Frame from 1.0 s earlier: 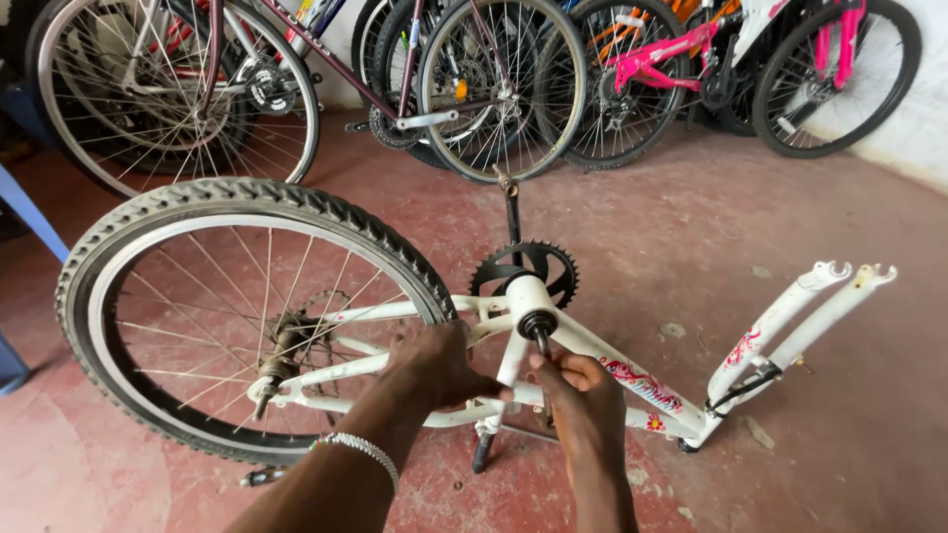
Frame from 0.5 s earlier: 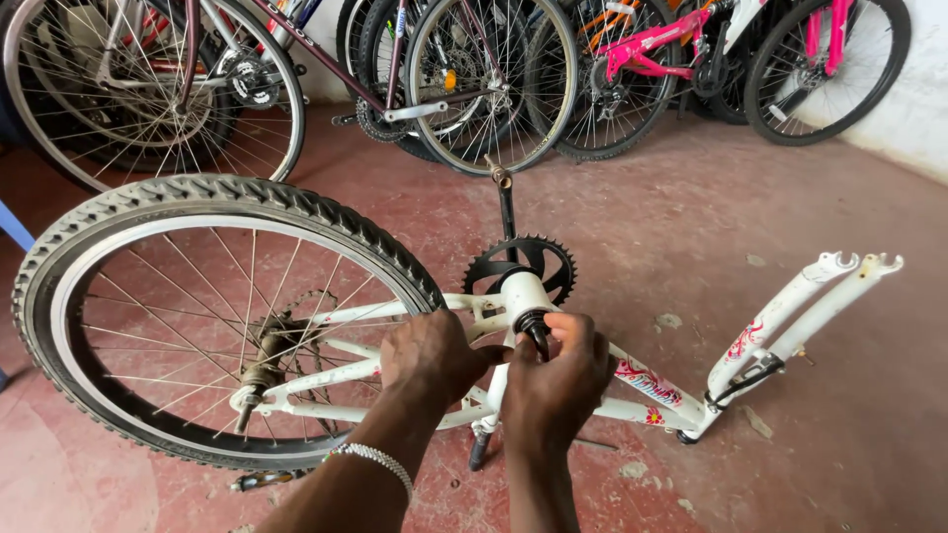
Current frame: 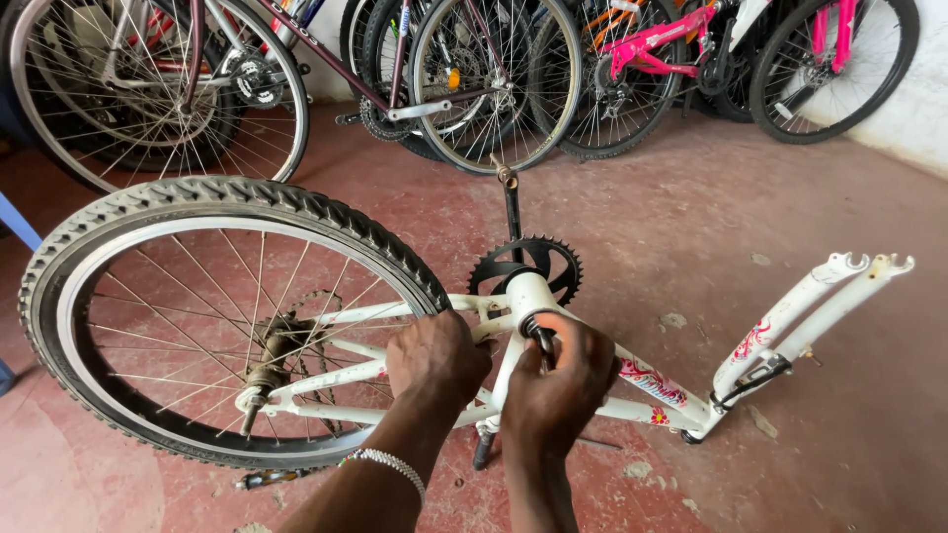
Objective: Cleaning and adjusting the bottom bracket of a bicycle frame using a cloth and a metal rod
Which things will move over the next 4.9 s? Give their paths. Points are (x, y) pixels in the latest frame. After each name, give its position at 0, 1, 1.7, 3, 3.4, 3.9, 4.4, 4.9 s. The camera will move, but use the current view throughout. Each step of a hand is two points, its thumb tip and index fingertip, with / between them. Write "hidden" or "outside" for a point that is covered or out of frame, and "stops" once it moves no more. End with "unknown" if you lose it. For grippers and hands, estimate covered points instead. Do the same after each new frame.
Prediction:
left hand: (480, 347)/(458, 357) (466, 345)/(457, 361) stops
right hand: (534, 351)/(539, 326) (516, 345)/(543, 321) (527, 354)/(543, 320) (520, 335)/(548, 319) (522, 338)/(531, 323) (509, 327)/(540, 312) (521, 327)/(556, 322) (531, 349)/(529, 328)

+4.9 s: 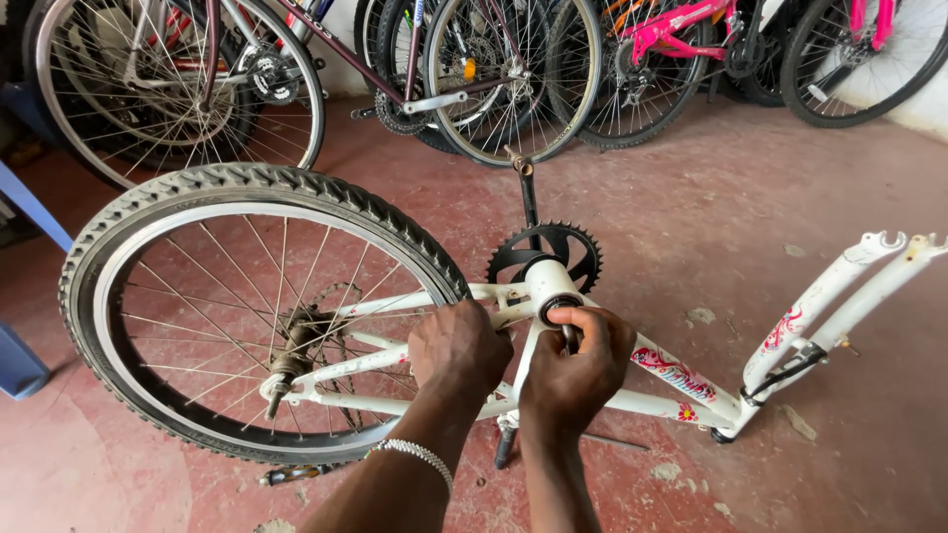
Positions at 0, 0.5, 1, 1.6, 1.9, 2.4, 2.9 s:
white bicycle frame with rear wheel: (517, 311) (518, 313) (518, 318) (522, 316) (526, 318) (501, 296) (520, 283)
crank with black chainring: (545, 253) (545, 253) (545, 253) (547, 257) (552, 258) (522, 243) (540, 228)
left hand: (483, 336)/(477, 349) (494, 339)/(483, 346) (488, 346)/(482, 352) (495, 350)/(485, 358) (537, 334)/(485, 361) (488, 307)/(474, 340) (515, 294)/(501, 331)
right hand: (556, 340)/(554, 319) (555, 313)/(576, 326) (548, 325)/(573, 323) (553, 332)/(577, 347) (543, 371)/(545, 370) (525, 372)/(537, 375) (562, 306)/(538, 337)

